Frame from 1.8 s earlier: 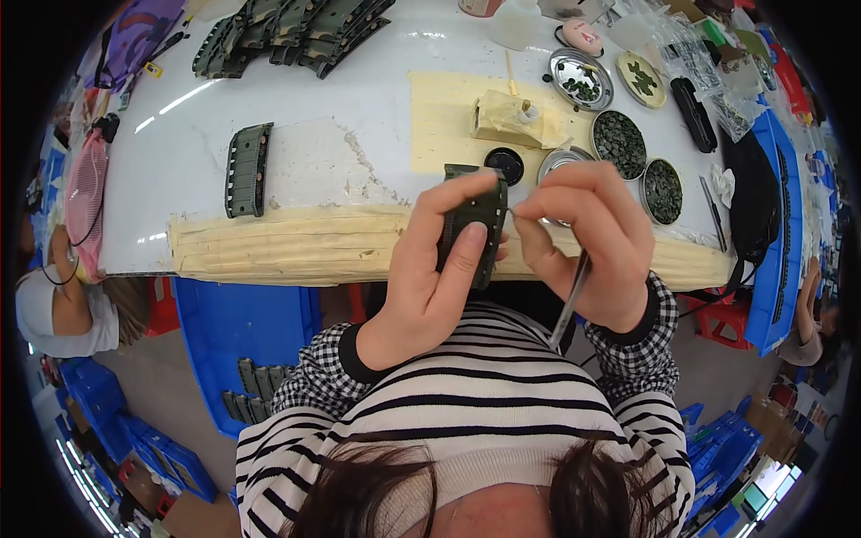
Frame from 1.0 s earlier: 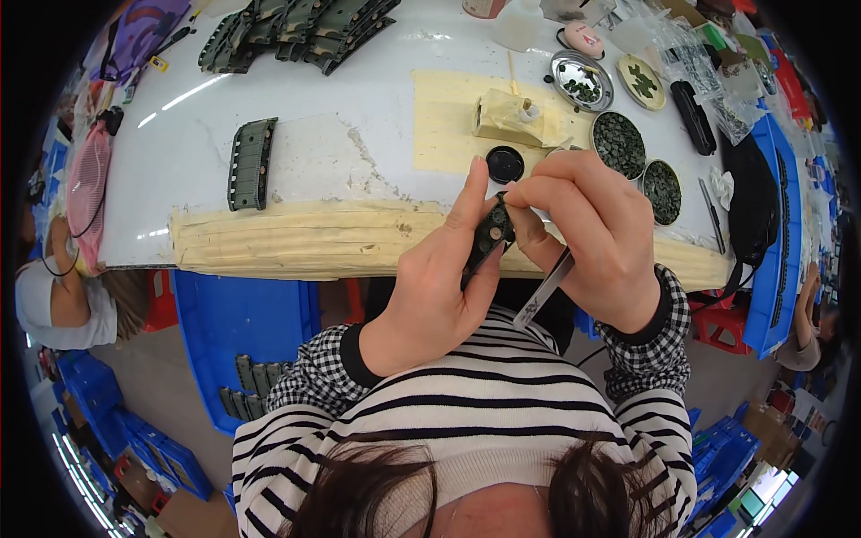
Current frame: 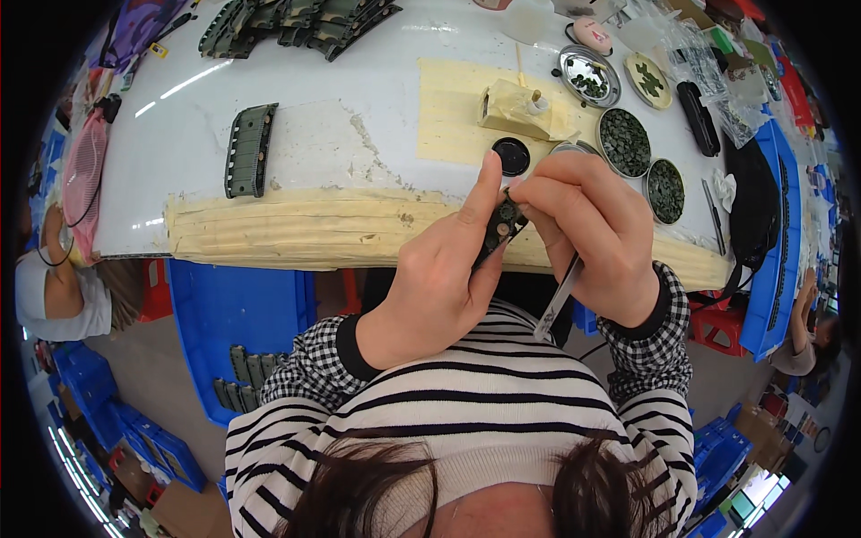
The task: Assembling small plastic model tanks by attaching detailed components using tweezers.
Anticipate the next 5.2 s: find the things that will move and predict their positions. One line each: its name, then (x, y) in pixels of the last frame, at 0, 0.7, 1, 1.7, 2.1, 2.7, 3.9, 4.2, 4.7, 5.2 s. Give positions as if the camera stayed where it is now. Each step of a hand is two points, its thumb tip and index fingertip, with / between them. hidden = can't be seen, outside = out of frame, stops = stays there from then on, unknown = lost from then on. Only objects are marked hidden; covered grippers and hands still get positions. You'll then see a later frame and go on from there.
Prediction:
green camouflage model tank hull: (499, 229) (486, 211) (464, 222) (463, 233) (462, 233) (455, 199) (444, 196) (309, 147) (286, 145) (282, 149)
metal tweezers: (562, 292) (619, 180) (568, 131) (651, 191) (650, 189) (591, 144) (648, 178) (571, 136) (660, 204) (680, 250)
thin glue applicator needle: hidden (575, 105) (567, 116) (543, 151) (542, 150) (543, 99) (557, 130) (541, 88) stops
left hand: (491, 239)/(492, 156) (478, 225)/(480, 182) (442, 199)/(478, 169) (441, 191)/(502, 170) (440, 192)/(501, 172) (416, 166)/(457, 134) (449, 201)/(441, 158) (347, 154)/(294, 110) (303, 153)/(272, 132) outside
right hand: (526, 205)/(527, 189) (586, 113)/(581, 94) (541, 102)/(543, 85) (578, 144)/(556, 131) (576, 144)/(554, 132) (563, 104)/(564, 96) (581, 117)/(569, 113) (550, 101)/(556, 81) (612, 148)/(619, 122) (647, 185)/(653, 169)

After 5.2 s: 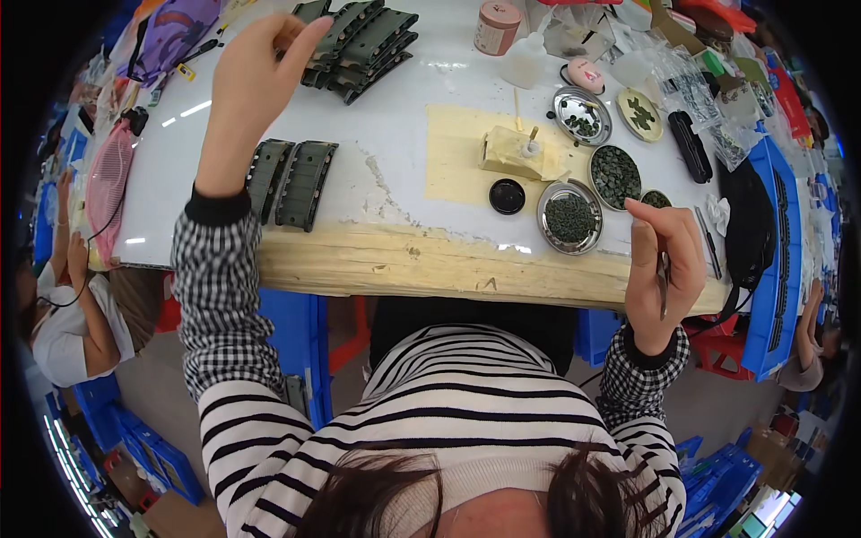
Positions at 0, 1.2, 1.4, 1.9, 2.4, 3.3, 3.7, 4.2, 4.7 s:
green camouflage model tank hull: hidden (470, 254) (464, 249) (489, 252) (503, 266) (503, 273) (503, 270) (482, 254) (422, 222)
metal tweezers: (663, 276) (614, 220) (613, 218) (629, 241) (610, 257) (598, 254) (597, 255) (617, 235) (581, 217)
left hand: (319, 35)/(297, 37) (472, 236)/(482, 212) (467, 233)/(472, 201) (485, 223)/(510, 235) (491, 226)/(506, 261) (483, 226)/(500, 264) (483, 222)/(496, 261) (476, 230)/(489, 192) (408, 212)/(417, 171)
right hand: (632, 218)/(636, 203) (578, 206)/(580, 204) (576, 205)/(578, 203) (591, 228)/(571, 219) (571, 253)/(548, 242) (560, 253)/(538, 242) (552, 255)/(538, 245) (578, 221)/(553, 218) (533, 205)/(529, 197)

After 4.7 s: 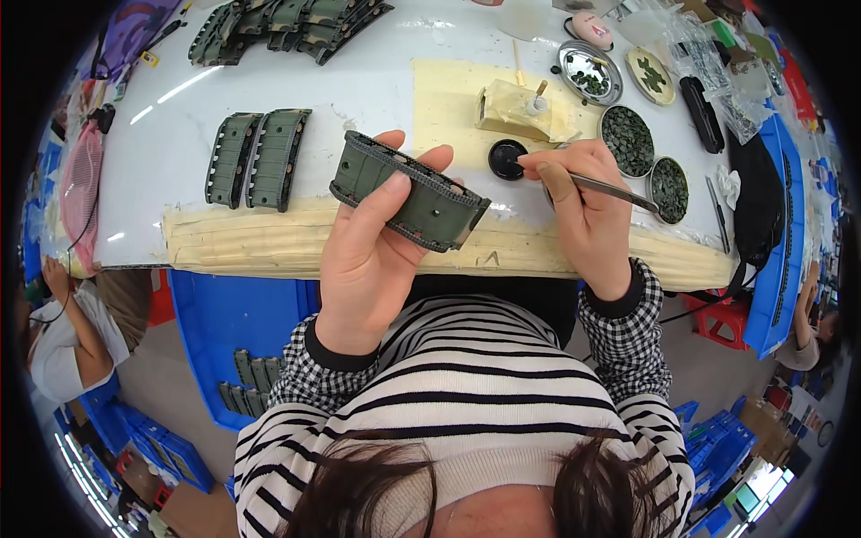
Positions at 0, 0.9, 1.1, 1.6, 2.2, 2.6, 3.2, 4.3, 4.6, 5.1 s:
green camouflage model tank hull: (409, 192) (420, 193) (421, 195) (421, 194) (425, 200) (432, 204) stops
metal tweezers: (592, 184) (604, 241) (602, 241) (597, 245) (595, 268) (594, 288) (593, 297) (589, 301) (594, 294) (597, 286)
left hand: (391, 183)/(400, 134) (408, 182)/(423, 148) (410, 183)/(427, 150) (409, 183)/(422, 151) (411, 188)/(419, 148) (414, 194)/(421, 148) (414, 194)/(428, 147) stops
right hand: (537, 169)/(532, 159) (550, 225)/(528, 209) (548, 225)/(527, 209) (540, 225)/(522, 210) (534, 240)/(524, 224) (532, 256)/(531, 234) (532, 274)/(534, 241) (531, 258)/(536, 236) (530, 261)/(535, 239) (529, 253)/(533, 236)

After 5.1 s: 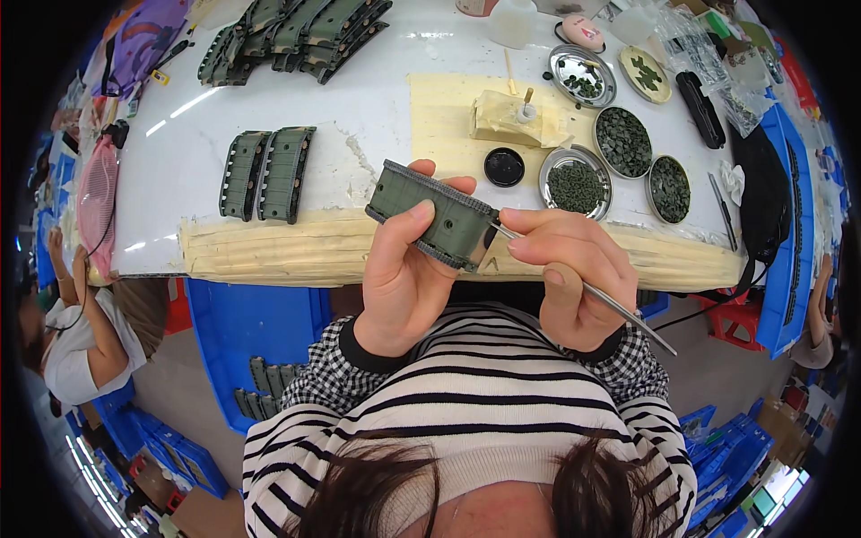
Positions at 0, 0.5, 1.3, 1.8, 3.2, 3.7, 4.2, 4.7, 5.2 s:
green camouflage model tank hull: (432, 214) (384, 167) (422, 166) (424, 175) (423, 191) (427, 193) (428, 188) (442, 206) (478, 230)
metal tweezers: (588, 286) (643, 230) (614, 252) (608, 242) (600, 275) (599, 286) (635, 263) (629, 187) (642, 224)
left hand: (414, 208)/(423, 165) (321, 158)/(390, 125) (337, 159)/(414, 121) (344, 175)/(397, 116) (364, 206)/(376, 116) (371, 214)/(378, 117) (338, 194)/(391, 111) (442, 211)/(436, 151) (461, 201)/(487, 191)
right hand: (521, 257)/(522, 240) (662, 227)/(594, 193) (595, 245)/(553, 201) (563, 233)/(537, 197) (534, 248)/(526, 219) (532, 256)/(525, 228) (605, 247)/(575, 199) (593, 170)/(588, 166) (594, 203)/(588, 186)

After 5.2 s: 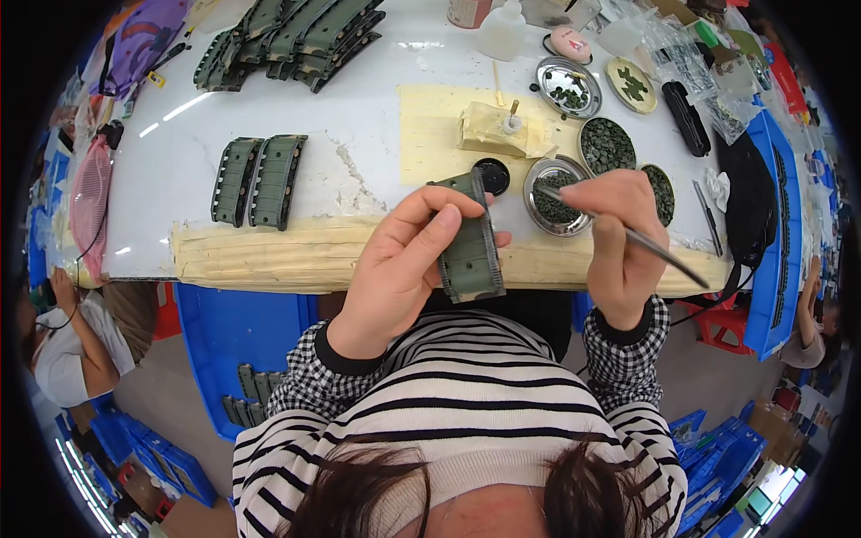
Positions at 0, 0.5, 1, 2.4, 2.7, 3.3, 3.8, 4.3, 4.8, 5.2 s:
green camouflage model tank hull: (465, 238) (481, 257) (484, 258) (389, 209) (391, 201) (415, 203) (416, 203) (421, 204) (412, 189) (357, 123)
metal tweezers: (626, 231) (542, 317) (583, 242) (576, 193) (580, 286) (558, 288) (553, 296) (551, 308) (581, 307) (596, 306)
left hand: (450, 210)/(475, 200) (456, 210)/(475, 234) (452, 209)/(475, 246) (389, 206)/(388, 155) (383, 184)/(389, 157) (398, 186)/(421, 170) (400, 185)/(426, 174) (403, 186)/(421, 168) (366, 165)/(411, 137) (278, 126)/(368, 115)
right hand: (579, 212)/(574, 195) (486, 297)/(490, 252) (529, 237)/(510, 231) (528, 178)/(519, 173) (522, 267)/(506, 248) (496, 274)/(481, 254) (484, 284)/(476, 253) (479, 302)/(472, 262) (572, 337)/(530, 267) (600, 334)/(553, 261)

